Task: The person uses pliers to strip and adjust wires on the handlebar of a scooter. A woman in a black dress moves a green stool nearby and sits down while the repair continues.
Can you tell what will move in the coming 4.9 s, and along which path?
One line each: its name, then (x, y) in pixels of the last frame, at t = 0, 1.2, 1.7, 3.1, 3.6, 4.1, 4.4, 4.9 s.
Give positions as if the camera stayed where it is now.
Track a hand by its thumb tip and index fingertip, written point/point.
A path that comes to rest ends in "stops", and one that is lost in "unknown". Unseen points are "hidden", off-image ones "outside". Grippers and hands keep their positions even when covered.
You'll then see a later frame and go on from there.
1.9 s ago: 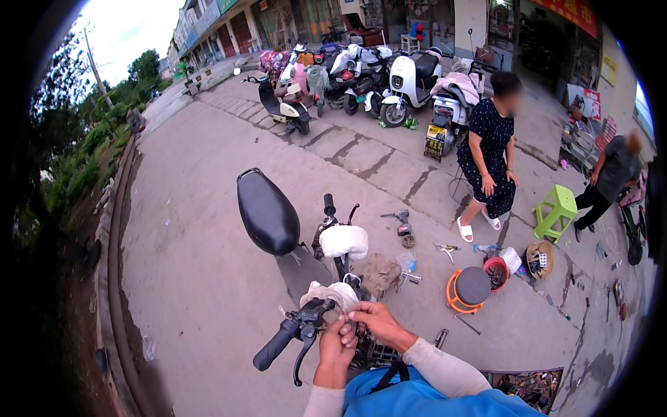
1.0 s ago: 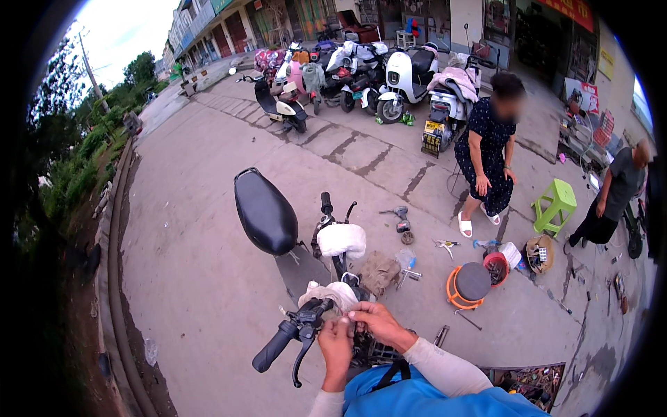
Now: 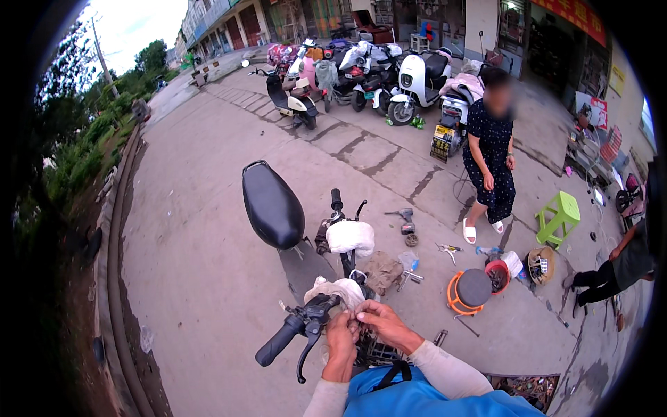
right hand: (359, 314)/(356, 314) (360, 313)/(360, 309) (362, 306)/(363, 297) (350, 313)/(353, 297) (349, 312)/(348, 304) (350, 311)/(347, 303) (358, 307)/(351, 301) (355, 314)/(351, 309)

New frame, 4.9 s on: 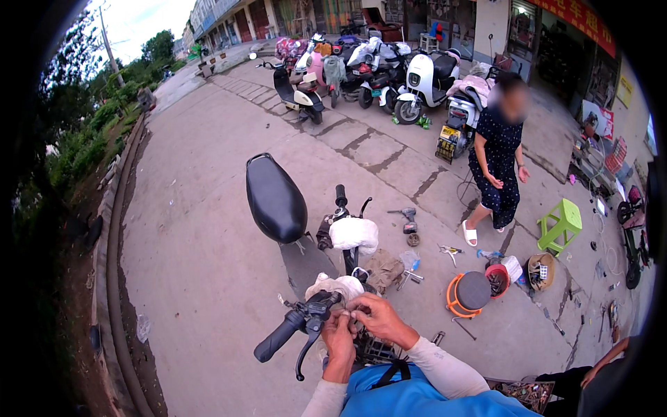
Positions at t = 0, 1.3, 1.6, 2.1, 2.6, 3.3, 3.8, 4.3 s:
right hand: (357, 312)/(352, 307) (351, 308)/(349, 293) (351, 307)/(350, 293) (351, 308)/(350, 294) stops

